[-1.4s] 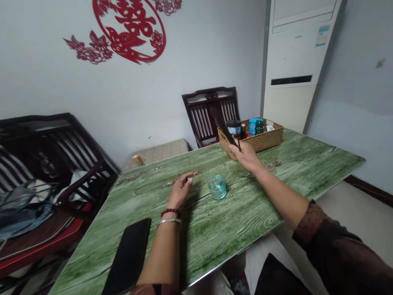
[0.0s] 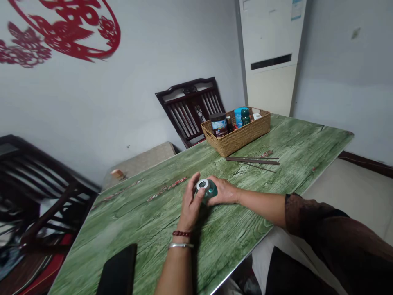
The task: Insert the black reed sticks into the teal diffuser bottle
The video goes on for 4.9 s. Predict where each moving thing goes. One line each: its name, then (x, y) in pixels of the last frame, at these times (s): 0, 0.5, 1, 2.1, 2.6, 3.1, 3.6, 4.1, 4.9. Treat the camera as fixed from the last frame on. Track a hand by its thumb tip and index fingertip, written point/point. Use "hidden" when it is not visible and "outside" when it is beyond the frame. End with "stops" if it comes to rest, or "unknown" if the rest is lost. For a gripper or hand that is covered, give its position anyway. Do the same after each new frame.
teal glass diffuser bottle: (208, 191) (208, 192) (207, 192) (197, 186) (197, 191) stops
silver ring cap: (202, 186) (204, 186) (203, 186) (192, 182) stops
left hand: (205, 188)/(201, 176) (207, 190)/(198, 176) (207, 192)/(203, 178) (194, 183)/(197, 177) (154, 204)/(158, 222) (183, 204)/(178, 219) (188, 204)/(180, 219) (192, 183)/(172, 173) (195, 186)/(181, 175)
right hand: (206, 206)/(204, 183) (206, 208)/(204, 186) (204, 209)/(204, 187) (194, 198)/(195, 181) (207, 162)/(216, 170) (213, 181)/(228, 184) (213, 185)/(228, 187) (197, 199)/(195, 174) (195, 202)/(193, 181)

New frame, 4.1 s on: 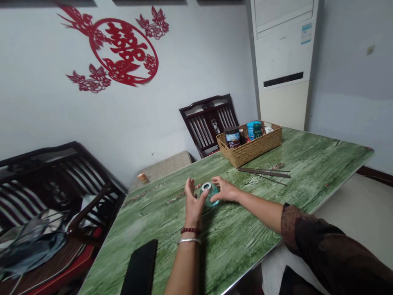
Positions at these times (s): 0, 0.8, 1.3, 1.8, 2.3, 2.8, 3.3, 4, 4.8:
silver ring cap: (206, 188) (206, 188) (206, 187) (206, 187) (206, 187) (193, 187) (187, 207) (187, 214) (187, 214)
left hand: (208, 188)/(191, 178) (210, 191)/(199, 180) (190, 189)/(193, 182) (194, 191)/(192, 180) (205, 192)/(194, 180) (199, 191)/(188, 188) (194, 209)/(188, 204) (215, 195)/(201, 182) (221, 199)/(211, 184)
right hand: (211, 203)/(210, 181) (209, 206)/(208, 187) (209, 207)/(208, 187) (209, 207)/(208, 187) (209, 207)/(208, 187) (209, 207)/(209, 187) (210, 207)/(209, 187) (220, 189)/(215, 175) (253, 178)/(251, 176)

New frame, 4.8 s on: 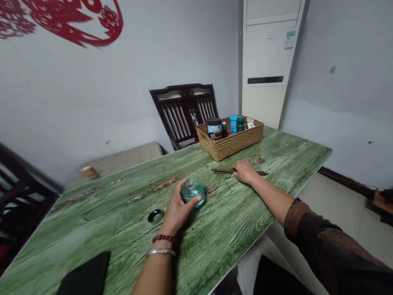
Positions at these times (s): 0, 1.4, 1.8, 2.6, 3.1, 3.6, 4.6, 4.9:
black reed stick: (238, 171) (193, 158) (186, 164) stops
black reed stick: hidden hidden hidden hidden (237, 175) (237, 175) (199, 149) (191, 161)
right hand: (234, 173)/(232, 171) (192, 146)/(195, 147) (200, 158)/(200, 160) (234, 174)/(233, 174) (234, 175)/(233, 175) (234, 173)/(232, 174) (196, 151)/(201, 152) (186, 160)/(191, 161)

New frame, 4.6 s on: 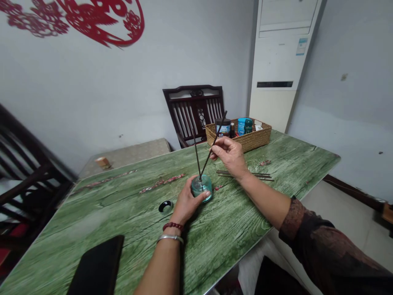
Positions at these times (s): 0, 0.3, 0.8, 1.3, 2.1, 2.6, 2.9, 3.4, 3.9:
black reed stick: (213, 144) (203, 156) (182, 167) stops
black reed stick: hidden hidden hidden (243, 173) (236, 170) (230, 134) (205, 143) (206, 158) (206, 158)
right hand: (210, 146)/(214, 147) (200, 154)/(203, 156) (237, 157)/(235, 160) (241, 175)/(241, 176) (236, 171)/(233, 170) (225, 139)/(226, 137) (202, 143)/(205, 142) (205, 160)/(205, 160) (243, 168)/(241, 169)

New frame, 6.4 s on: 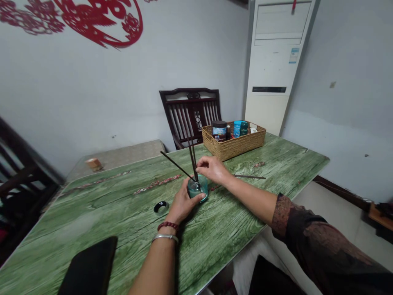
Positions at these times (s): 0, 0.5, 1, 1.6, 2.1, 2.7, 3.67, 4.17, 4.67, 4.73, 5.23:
black reed stick: hidden (239, 175) (238, 175) (238, 178) (235, 160) (201, 152) (189, 158) stops
black reed stick: hidden hidden hidden hidden (233, 176) (233, 176) (236, 175) (239, 179) (236, 173) (235, 167) (210, 141)
right hand: (197, 169)/(197, 168) (238, 173)/(237, 173) (235, 175)/(235, 173) (235, 179)/(235, 180) (229, 150)/(229, 147) (198, 150)/(203, 148) (242, 173)/(241, 171) (236, 179)/(236, 179) (236, 173)/(234, 172) (235, 168)/(232, 167) (207, 143)/(210, 142)

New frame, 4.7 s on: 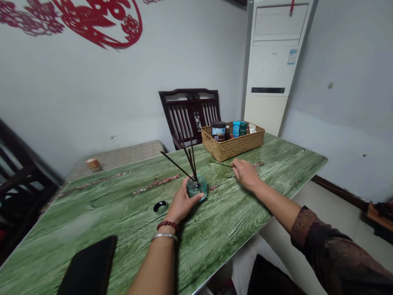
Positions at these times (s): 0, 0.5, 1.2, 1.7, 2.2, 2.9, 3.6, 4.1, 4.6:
teal glass diffuser bottle: (197, 189) (197, 189) (197, 189) (191, 177) (187, 167) (187, 167) (187, 167) (185, 167) hidden
bunch of black reed sticks: hidden hidden hidden (184, 153) (176, 144) (176, 144) (176, 144) (174, 143) (182, 151)
black reed stick: (179, 166) (179, 166) (179, 166) (173, 155) (168, 146) (168, 146) (168, 146) (166, 145) hidden
black reed stick: (233, 166) (208, 141) (196, 157) hidden hidden hidden hidden hidden hidden
left hand: (204, 194)/(196, 179) (204, 194)/(197, 178) (204, 192)/(195, 177) (195, 178)/(186, 170) (179, 166)/(164, 161) (165, 183)/(148, 165) (173, 174)/(163, 168) unknown
right hand: (234, 168)/(231, 167) (206, 143)/(209, 142) (199, 168)/(198, 165) (211, 177)/(210, 176) (210, 179)/(212, 176) (213, 157)/(209, 144) (208, 167)/(206, 160) (182, 168)/(190, 152) (182, 165)/(182, 168)

